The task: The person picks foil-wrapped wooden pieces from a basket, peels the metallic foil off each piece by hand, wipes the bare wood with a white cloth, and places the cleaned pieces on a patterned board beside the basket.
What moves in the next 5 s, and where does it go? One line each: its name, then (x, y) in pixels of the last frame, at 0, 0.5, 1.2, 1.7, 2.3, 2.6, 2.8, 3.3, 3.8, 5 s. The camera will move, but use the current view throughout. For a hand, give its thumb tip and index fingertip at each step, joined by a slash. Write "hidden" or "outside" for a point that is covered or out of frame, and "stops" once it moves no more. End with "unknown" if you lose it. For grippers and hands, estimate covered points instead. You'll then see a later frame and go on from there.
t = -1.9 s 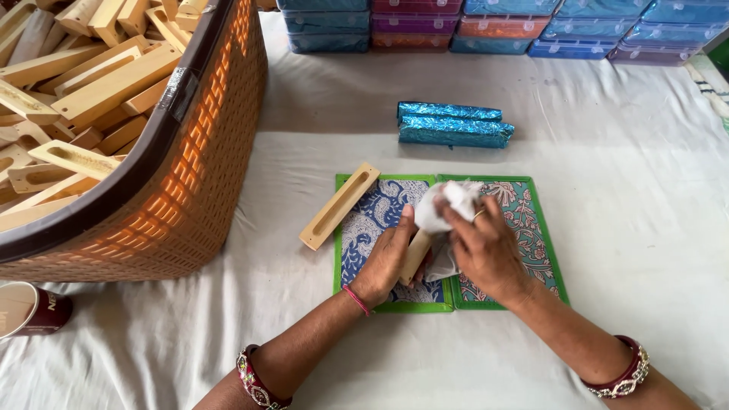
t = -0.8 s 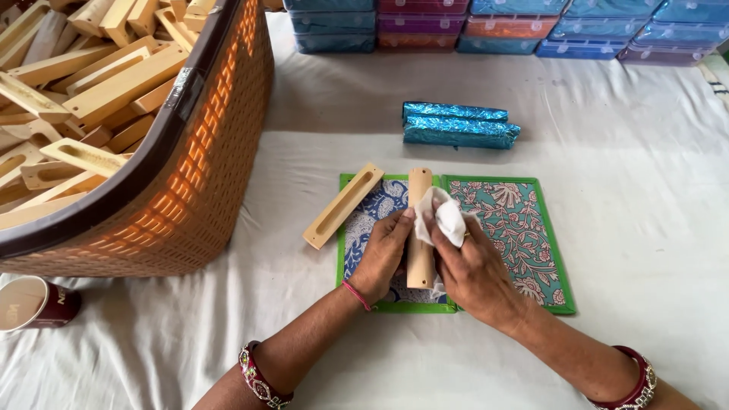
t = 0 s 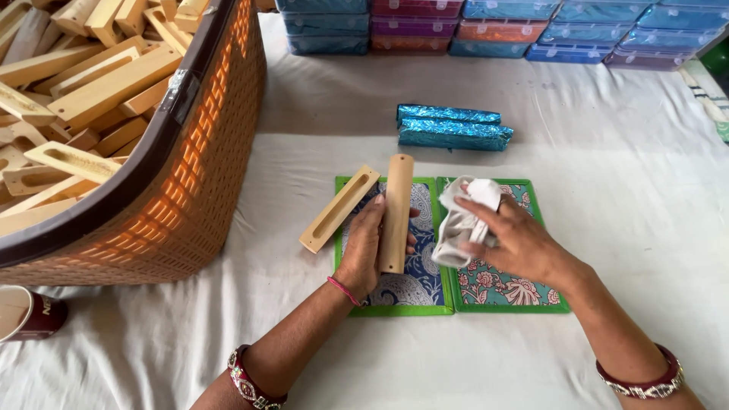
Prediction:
white cloth: (465, 219) (463, 211) (476, 202) (490, 195) (440, 238) (428, 255) (450, 232) (475, 225) (500, 192) (473, 202)
grooved wooden piece: (396, 214) (411, 223) (425, 245) (428, 243) (428, 219) (418, 211) (424, 230) (431, 259) (435, 236) (433, 243)
left hand: (380, 197)/(404, 200) (391, 199)/(425, 219) (407, 209)/(436, 232) (429, 225)/(441, 249) (397, 205)/(426, 228) (404, 211)/(420, 212) (413, 219)/(431, 219) (434, 230)/(443, 237) (424, 228)/(438, 231) (429, 235)/(432, 226)
right hand: (463, 239)/(458, 200) (449, 249)/(443, 221) (456, 242)/(449, 213) (466, 227)/(462, 197) (429, 278)/(419, 253) (421, 293)/(408, 270) (434, 265)/(429, 242) (475, 227)/(466, 201) (483, 207)/(486, 191) (461, 240)/(457, 216)

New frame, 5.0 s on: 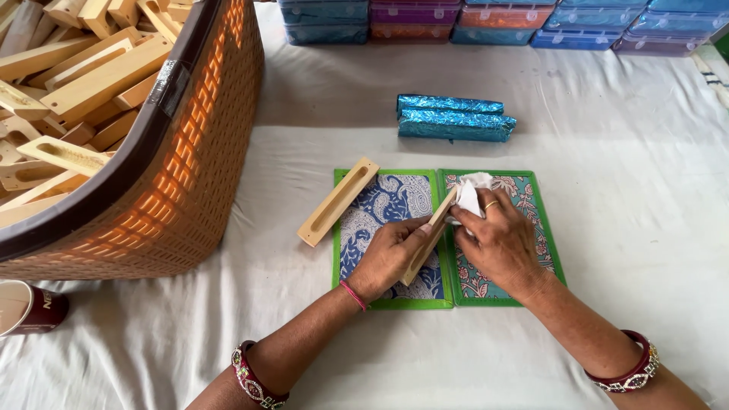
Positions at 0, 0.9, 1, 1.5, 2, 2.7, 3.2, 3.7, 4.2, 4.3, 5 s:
white cloth: (470, 194) (429, 242) (427, 239) (514, 184) (664, 198) (670, 214) stops
grooved wooden piece: (431, 236) (440, 207) (444, 210) (446, 233) (427, 210) (434, 240) (428, 239) (450, 241) (437, 238) (427, 242) hidden
grooved wooden piece: (338, 202) (338, 202) (338, 202) (338, 202) (338, 202) (338, 202) (357, 182) (547, 194) (464, 216) (450, 227) (443, 232)
left hand: (426, 228)/(430, 219) (399, 203)/(429, 226) (401, 204)/(427, 236) (436, 239)/(438, 223) (423, 237)/(409, 201) (423, 264)/(422, 224) (419, 266)/(414, 229) (412, 257)/(409, 223) (400, 258)/(397, 223) (400, 258)/(395, 223) (398, 258)/(398, 202)
right hand: (460, 232)/(455, 209) (423, 277)/(414, 259) (421, 278)/(413, 261) (504, 200)/(505, 183) (656, 196)/(681, 177) (423, 203)/(414, 178) (368, 206)/(352, 182) (544, 209)/(551, 178) (477, 237)/(466, 204) (458, 250)/(444, 215) (449, 254)/(434, 223)

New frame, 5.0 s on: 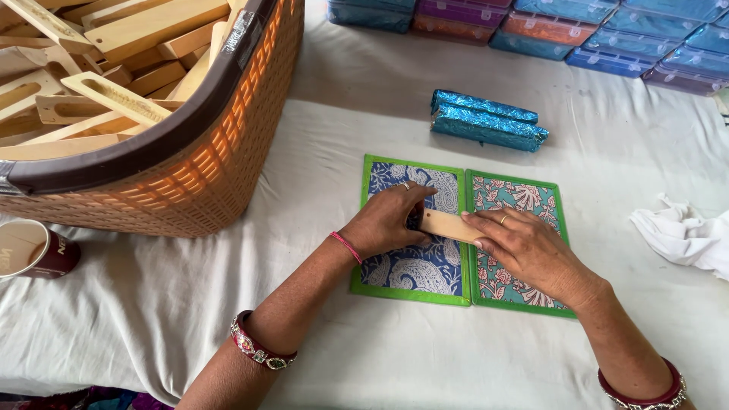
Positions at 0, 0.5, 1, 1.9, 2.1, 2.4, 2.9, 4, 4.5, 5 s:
grooved wooden piece: hidden hidden hidden hidden hidden hidden (516, 204) (510, 200) (508, 203) (477, 204)
grooved wooden piece: (467, 230) (467, 232) (467, 231) (486, 210) (505, 193) (516, 195) (515, 196) (508, 192) (510, 196) (509, 199)
left hand: (427, 247)/(433, 193) (427, 247)/(435, 194) (426, 247)/(437, 194) (428, 245)/(437, 177) (429, 240)/(437, 180) (430, 237)/(435, 185) (430, 236)/(436, 195) (429, 235)/(432, 201) stops
right hand: (477, 249)/(465, 218) (477, 256)/(469, 218) (476, 255)/(467, 219) (489, 236)/(486, 198) (508, 214)/(508, 176) (519, 215)/(521, 178) (519, 219)/(526, 182) (513, 225)/(520, 180) (522, 216)/(522, 185) (522, 222)/(521, 191)

